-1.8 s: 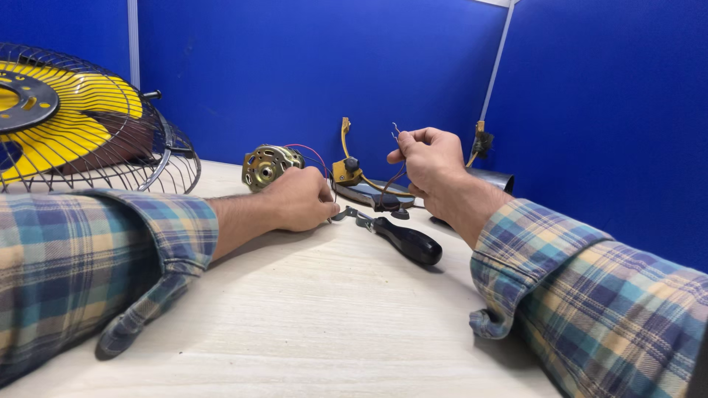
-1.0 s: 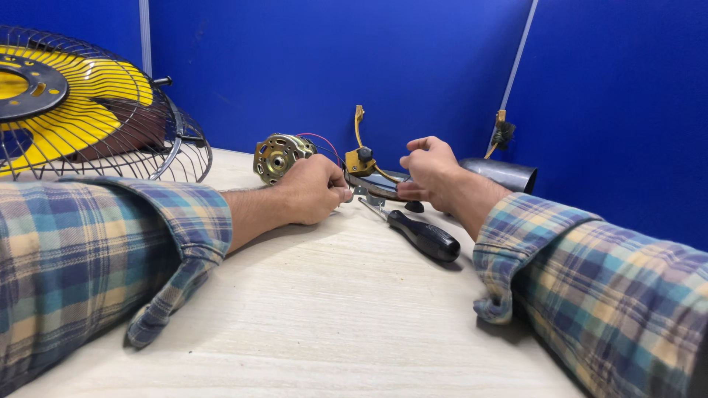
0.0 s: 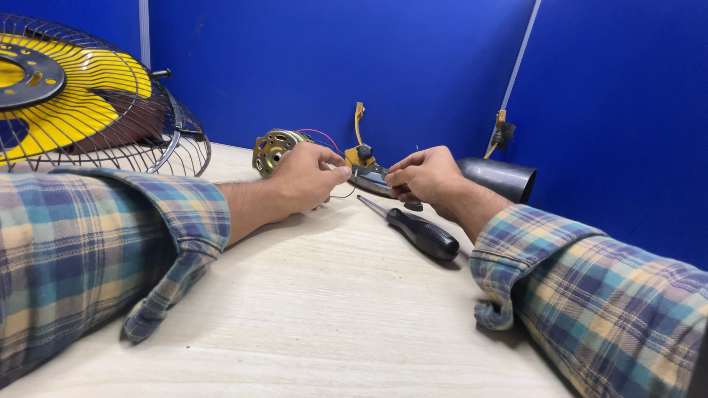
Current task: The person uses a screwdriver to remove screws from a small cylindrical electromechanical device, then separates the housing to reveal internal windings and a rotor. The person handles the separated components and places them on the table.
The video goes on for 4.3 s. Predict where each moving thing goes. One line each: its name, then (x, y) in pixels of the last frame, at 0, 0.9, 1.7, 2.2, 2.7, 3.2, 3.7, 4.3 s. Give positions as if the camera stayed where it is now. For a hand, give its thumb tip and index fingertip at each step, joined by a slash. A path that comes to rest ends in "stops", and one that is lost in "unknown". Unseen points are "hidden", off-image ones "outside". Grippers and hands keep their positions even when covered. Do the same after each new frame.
brass-colored electric motor with lead wires: (278, 153) (278, 153) (291, 163) (307, 167) stops
black-handled screwdriver: (413, 228) (413, 228) (413, 228) (413, 228) (411, 234) (422, 177) (400, 155) (407, 161)
left hand: (345, 172)/(340, 169) (351, 181)/(347, 180) (300, 170)/(271, 137) (288, 149)/(286, 138) (296, 158)/(286, 146) (301, 160)/(293, 151) (304, 161)/(292, 151) (307, 160)/(299, 154)
right hand: (388, 178)/(389, 179) (404, 180)/(405, 182) (388, 174)/(384, 176) (387, 183)/(388, 190) (394, 244)/(409, 229) (412, 176)/(413, 176) (410, 137)/(420, 143) (422, 145)/(430, 155)

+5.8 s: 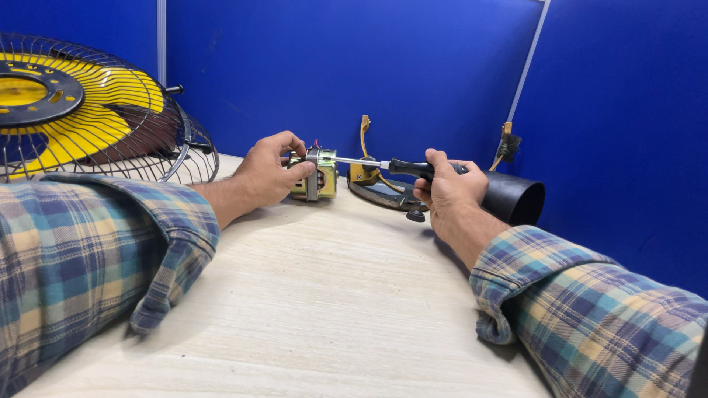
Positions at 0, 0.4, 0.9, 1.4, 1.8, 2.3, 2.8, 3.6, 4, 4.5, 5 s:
black-handled screwdriver: (410, 168) (407, 169) (403, 162) (399, 177) (401, 165) (399, 175) (401, 169) (399, 172) (398, 174) (398, 174) (399, 161)
right hand: (428, 153)/(436, 164) (428, 152)/(436, 165) (435, 147)/(433, 156) (440, 152)/(423, 177) (442, 148)/(428, 165) (429, 158)/(423, 175) (432, 157)/(422, 165) (431, 158)/(430, 170) (447, 149)/(422, 175) (444, 150)/(422, 180) (434, 150)/(422, 166)

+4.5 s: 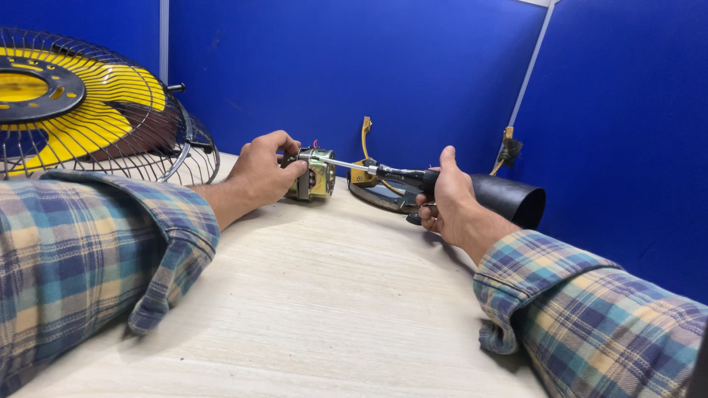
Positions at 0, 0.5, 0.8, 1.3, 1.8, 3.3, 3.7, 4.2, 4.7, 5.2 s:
black-handled screwdriver: (400, 175) (402, 162) (401, 162) (403, 159) (403, 169) (408, 177) (401, 203) (399, 206) stops
left hand: (302, 166)/(297, 158) (304, 166)/(299, 159) (304, 165)/(298, 158) (305, 164)/(299, 158) (304, 165)/(298, 159) (298, 162)/(299, 163) (299, 179)/(292, 189) (298, 162)/(290, 166) (308, 169)/(305, 160) (314, 164)/(298, 164)
right hand: (447, 152)/(425, 182) (438, 151)/(426, 167) (434, 155)/(428, 163) (434, 152)/(434, 156) (439, 153)/(435, 155) (441, 162)/(434, 171) (427, 183)/(424, 191) (426, 188)/(419, 196) (423, 187)/(414, 196) (419, 185)/(412, 194)

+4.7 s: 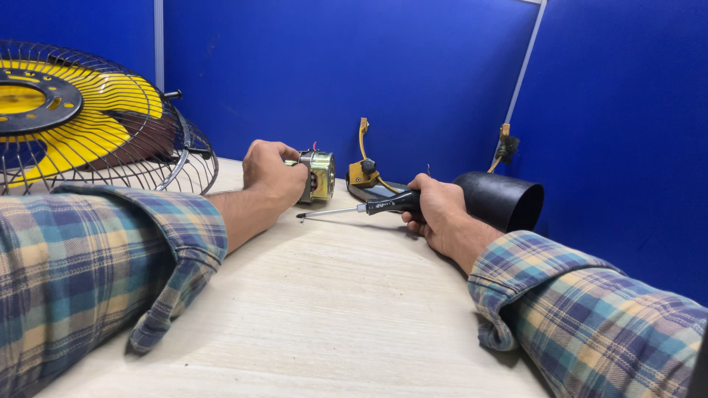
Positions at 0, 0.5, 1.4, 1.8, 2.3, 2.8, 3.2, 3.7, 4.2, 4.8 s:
brass-colored electric motor with lead wires: (312, 177) (312, 177) (314, 175) (314, 175) (306, 175) (297, 170) (291, 165) (286, 180) (285, 171) (294, 175)
black-handled screwdriver: (389, 203) (387, 203) (389, 204) (397, 204) (402, 203) (402, 201) (401, 200) (399, 200) (397, 199) (399, 183)
left hand: (301, 171)/(297, 163) (306, 166)/(291, 167) (315, 203)/(318, 205) (297, 150)/(286, 152) (273, 155)/(269, 140) (285, 156)/(275, 150) (274, 154)/(263, 160) (298, 153)/(286, 162) (291, 157)/(267, 133) (304, 167)/(291, 154)
right hand: (415, 186)/(406, 195) (411, 184)/(405, 193) (414, 185)/(406, 193) (422, 183)/(418, 192) (429, 182)/(425, 190) (429, 180)/(426, 186) (428, 181)/(424, 187) (426, 181)/(423, 187) (425, 181)/(420, 186) (430, 175)/(422, 181)

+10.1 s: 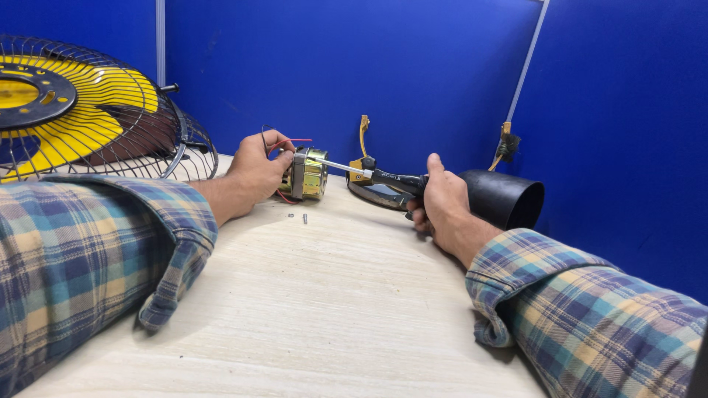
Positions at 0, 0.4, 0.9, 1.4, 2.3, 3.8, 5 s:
right hand: (433, 165)/(418, 186) (424, 167)/(420, 167) (434, 165)/(420, 175) (432, 175)/(420, 178) (425, 161)/(426, 156) (419, 169)/(418, 173) (424, 174)/(421, 178)

